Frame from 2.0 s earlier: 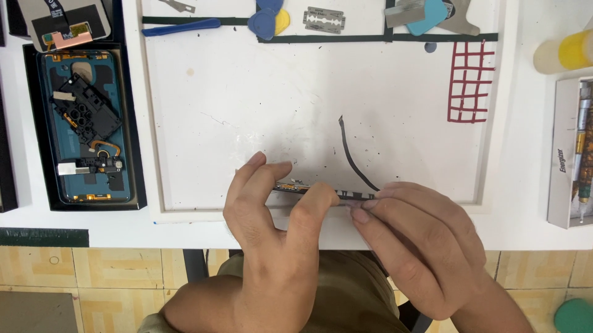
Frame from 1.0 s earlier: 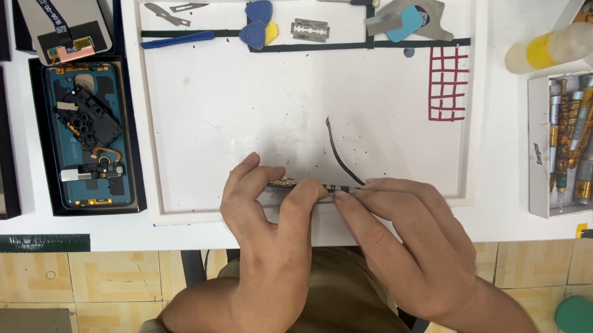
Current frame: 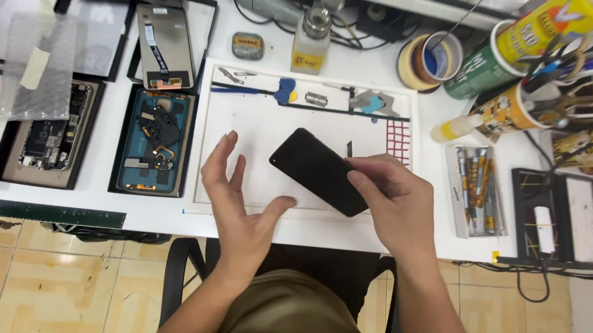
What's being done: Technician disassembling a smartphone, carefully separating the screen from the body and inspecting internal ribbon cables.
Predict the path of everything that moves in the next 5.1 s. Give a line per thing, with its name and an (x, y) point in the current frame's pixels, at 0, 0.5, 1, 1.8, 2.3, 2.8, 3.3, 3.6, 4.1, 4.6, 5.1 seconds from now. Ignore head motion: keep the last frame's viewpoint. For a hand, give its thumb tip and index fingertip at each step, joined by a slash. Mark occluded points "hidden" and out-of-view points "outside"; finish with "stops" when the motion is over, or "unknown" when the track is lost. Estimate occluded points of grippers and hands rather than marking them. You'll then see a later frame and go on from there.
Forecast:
black smartphone: (321, 172) (390, 241) (330, 250) (329, 244) (331, 249) (336, 261) (326, 246) (324, 251) (336, 253) (330, 247) (332, 252)
thin pink plastic pry sheet: hidden (422, 254) (366, 249) (357, 231) (355, 228) (358, 229) (355, 221) (353, 224) (361, 217) stops
left hand: (293, 194)/(226, 142) (297, 320)/(347, 258) (296, 233)/(361, 216) (308, 206)/(345, 179) (295, 210)/(344, 186) (326, 226)/(337, 182) (297, 209)/(322, 176) (299, 215)/(323, 184) (323, 213)/(344, 184) (311, 210)/(333, 179) (320, 214)/(332, 181)
right hand: (352, 176)/(350, 164) (402, 251)/(393, 233) (364, 253)/(361, 239) (353, 232)/(353, 230) (357, 225)/(354, 227) (359, 226)/(357, 228) (362, 219)/(358, 220) (352, 226)/(353, 222) (362, 219)/(358, 219) stops

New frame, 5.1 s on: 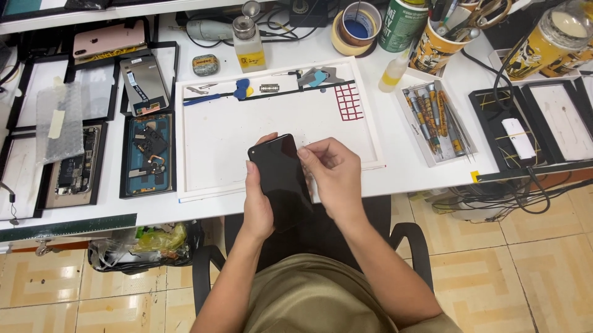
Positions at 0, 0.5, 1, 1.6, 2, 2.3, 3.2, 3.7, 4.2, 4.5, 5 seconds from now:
black smartphone: (281, 183) (278, 184) (282, 185) (280, 191) (283, 192) (276, 178) (268, 163) (266, 164) (261, 164) stops
left hand: (248, 145)/(272, 132) (244, 160)/(271, 134) (247, 154)/(274, 132) (246, 166)/(283, 143) (244, 175)/(291, 146) (246, 169)/(290, 151) (244, 163)/(287, 154) (241, 161)/(286, 153) stops
right hand: (299, 151)/(300, 153) (298, 148)/(298, 153) (302, 146)/(301, 152) (293, 139)/(299, 142) (309, 158)/(307, 147) (303, 150)/(298, 143) (295, 145)/(290, 145) (292, 148)/(285, 148) (288, 147)/(280, 148) (280, 147)/(275, 147) (276, 150)/(270, 151)

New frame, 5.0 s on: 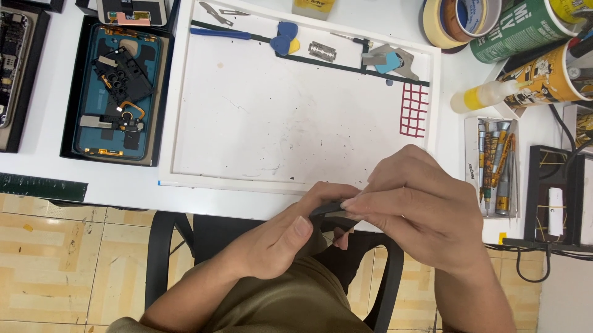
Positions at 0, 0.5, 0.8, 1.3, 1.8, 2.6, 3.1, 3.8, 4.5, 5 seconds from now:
left hand: (307, 217)/(359, 199) (304, 217)/(358, 201) (298, 212)/(356, 196) (303, 210)/(358, 197) (312, 207)/(359, 206) (309, 193)/(364, 206) (305, 188)/(364, 195) (307, 190)/(352, 220) (311, 188)/(346, 238) (311, 186)/(339, 251)
right hand: (358, 206)/(350, 206) (349, 201)/(346, 199) (344, 198)/(344, 194) (346, 192)/(343, 194) (342, 198)/(338, 193) (343, 181)/(341, 179) (339, 174)/(340, 174) (336, 176)/(338, 174) (337, 171)/(338, 171) (335, 170)/(334, 172)

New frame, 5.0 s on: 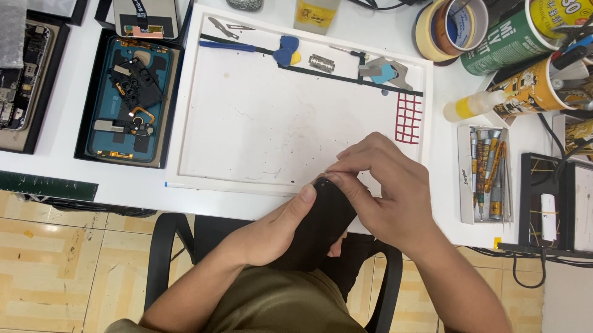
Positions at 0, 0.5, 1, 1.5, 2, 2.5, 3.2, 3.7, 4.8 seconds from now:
thin pink plastic pry sheet: (334, 174) (335, 173) (342, 177) (347, 172) (342, 171) stops
left hand: (312, 182)/(338, 245) (306, 180)/(337, 248) (317, 184)/(341, 248) (319, 183)/(350, 238) (316, 181)/(367, 196) (319, 184)/(365, 206) (316, 181)/(351, 231) (317, 181)/(364, 203) (321, 180)/(351, 236)
right hand: (334, 169)/(333, 172) (332, 174)/(329, 172) (338, 181)/(334, 176) (340, 173)/(342, 174) (333, 175)/(332, 171) (332, 177)/(333, 174) (337, 178)/(336, 169) stops

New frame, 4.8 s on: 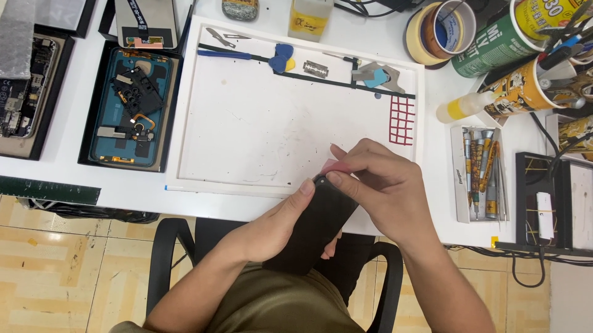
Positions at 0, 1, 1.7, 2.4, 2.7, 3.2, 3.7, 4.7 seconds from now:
black smartphone: (310, 226) (313, 224) (314, 228) (326, 233) (363, 149) (335, 152) (331, 146) (339, 147)
thin pink plastic pry sheet: (335, 167) (331, 165) (332, 171) (358, 187) (399, 162) (389, 177) hidden hidden
left hand: (312, 178)/(343, 233) (313, 177)/(337, 242) (316, 181)/(337, 244) (315, 197)/(368, 195) (384, 185)/(356, 87) (368, 176)/(365, 132) (364, 168)/(361, 143) (354, 170)/(366, 139)
right hand: (331, 178)/(328, 170) (340, 172)/(335, 165) (335, 179)/(330, 173) (360, 195)/(355, 186) (396, 167)/(392, 131) (386, 186)/(391, 169) (386, 178)/(389, 173) (381, 177)/(379, 168)

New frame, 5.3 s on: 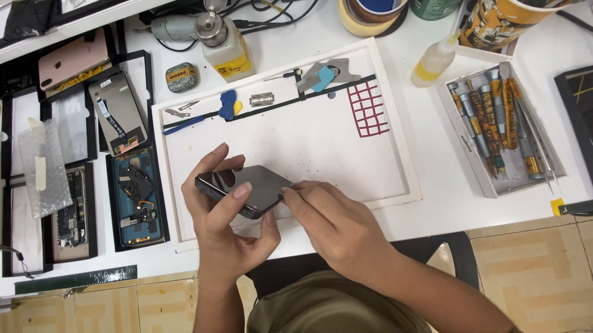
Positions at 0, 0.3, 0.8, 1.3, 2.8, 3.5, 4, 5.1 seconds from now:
black smartphone: (244, 191) (248, 189) (252, 184) (260, 180) (264, 180) (257, 185) (247, 184) (254, 185)
thin pink plastic pry sheet: hidden hidden (289, 198) (295, 192) (304, 190) hidden hidden (296, 189)
left hand: (264, 204)/(246, 189) (269, 210)/(248, 189) (280, 197)/(249, 192) (283, 195)/(253, 189) (287, 194)/(255, 184) (285, 189)/(257, 178) (287, 181)/(254, 169) (215, 204)/(212, 177)
right hand: (304, 203)/(286, 190) (308, 199)/(291, 189) (308, 199)/(296, 187) (308, 197)/(301, 183) (324, 196)/(311, 185) (316, 177)/(303, 185) (304, 187)/(299, 186) (303, 183)/(299, 183)

